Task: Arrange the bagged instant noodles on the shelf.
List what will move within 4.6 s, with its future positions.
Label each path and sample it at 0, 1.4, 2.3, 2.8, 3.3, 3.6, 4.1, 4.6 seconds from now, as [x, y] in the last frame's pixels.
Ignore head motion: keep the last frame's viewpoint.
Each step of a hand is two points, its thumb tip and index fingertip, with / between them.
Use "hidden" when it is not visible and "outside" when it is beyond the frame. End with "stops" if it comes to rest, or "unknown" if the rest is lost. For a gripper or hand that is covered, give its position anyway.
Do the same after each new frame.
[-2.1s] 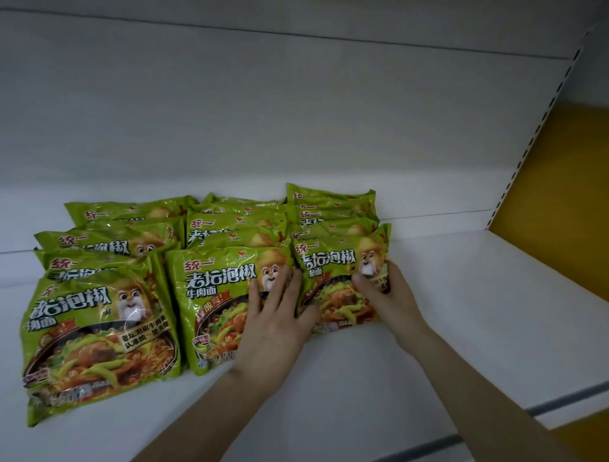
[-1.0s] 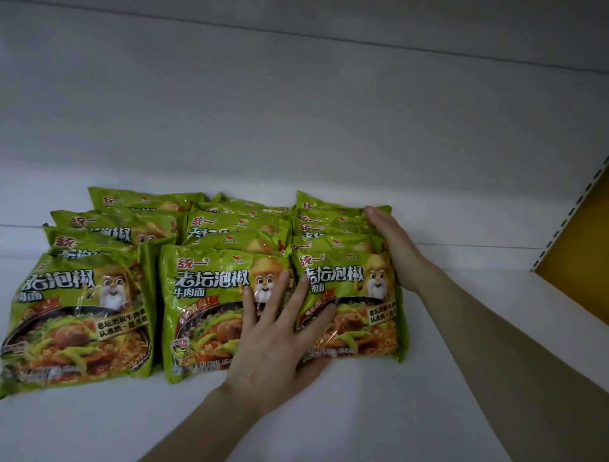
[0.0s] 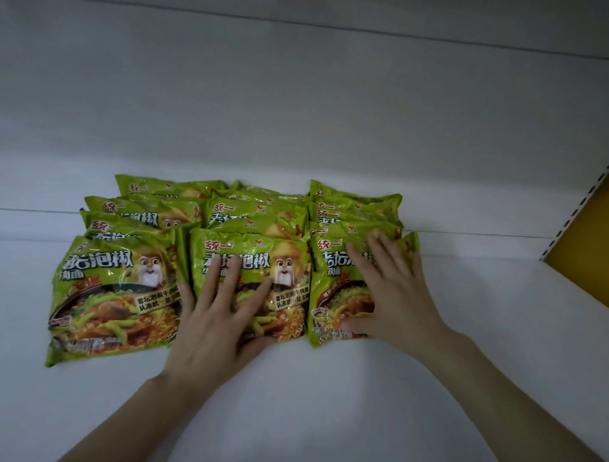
green instant noodle bag: [362, 286] [347, 286] [347, 286] [347, 286] [367, 280] stops
green instant noodle bag: [116, 295] [116, 290] [119, 279] [111, 279] [119, 282] stops
green instant noodle bag: [251, 284] [239, 281] [239, 281] [260, 278] [268, 275] [269, 273] [271, 283] [271, 283]
left hand: [275, 325]/[264, 277] [107, 268]/[67, 237] [107, 269]/[57, 204] [161, 313]/[180, 288] [225, 334]/[249, 295] [233, 323]/[249, 295] [252, 347]/[256, 341] [248, 429]/[245, 432]
right hand: [336, 334]/[349, 244] [141, 360]/[149, 269] [157, 333]/[159, 254] [240, 329]/[240, 278] [340, 320]/[367, 264] [339, 315]/[365, 267] [353, 304]/[367, 284] [331, 283]/[343, 274]

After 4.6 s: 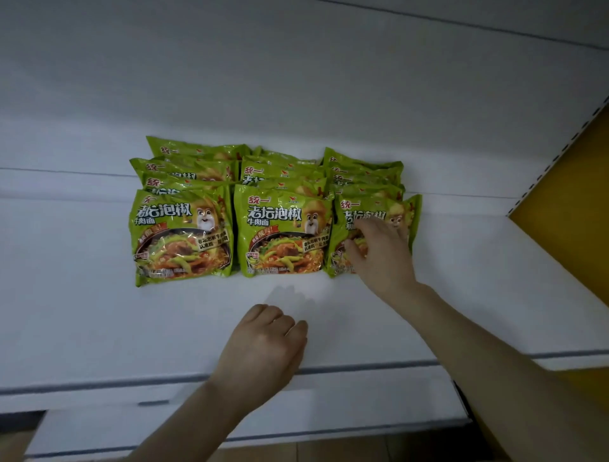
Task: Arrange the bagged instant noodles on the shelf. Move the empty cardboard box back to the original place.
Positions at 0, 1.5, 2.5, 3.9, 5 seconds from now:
left hand: [297, 334]/[292, 338] outside outside outside unknown
right hand: [348, 237]/[355, 230] outside outside outside unknown

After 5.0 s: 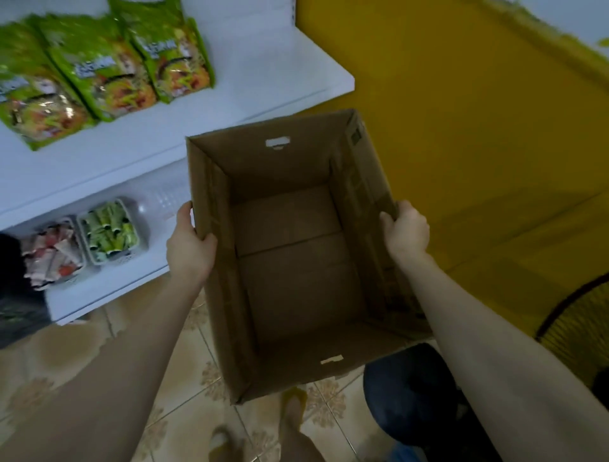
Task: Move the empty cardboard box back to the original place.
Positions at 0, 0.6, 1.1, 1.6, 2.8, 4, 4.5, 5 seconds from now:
empty brown cardboard box: [300, 257] [52, 372] outside outside hidden outside outside outside
left hand: [206, 234]/[191, 201] outside unknown
right hand: [387, 208]/[395, 209] [138, 248]/[159, 245] outside outside unknown

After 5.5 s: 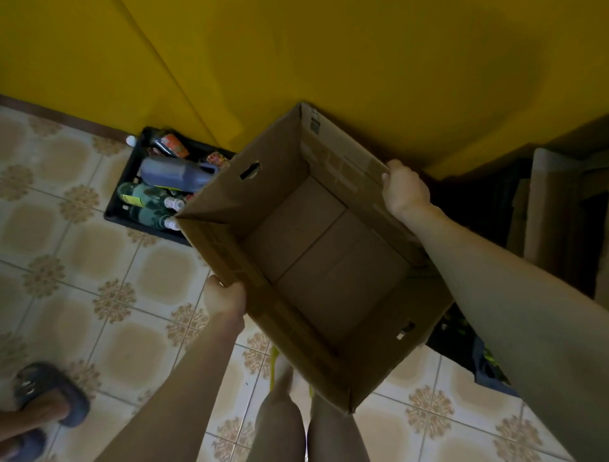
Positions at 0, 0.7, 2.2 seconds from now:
empty brown cardboard box: [314, 255] [318, 245] [341, 229]
left hand: [237, 286]/[233, 276] [244, 297]/[237, 286] [313, 295]/[300, 288]
right hand: [387, 170]/[388, 169] [437, 256]/[469, 241] [448, 280]/[461, 262]

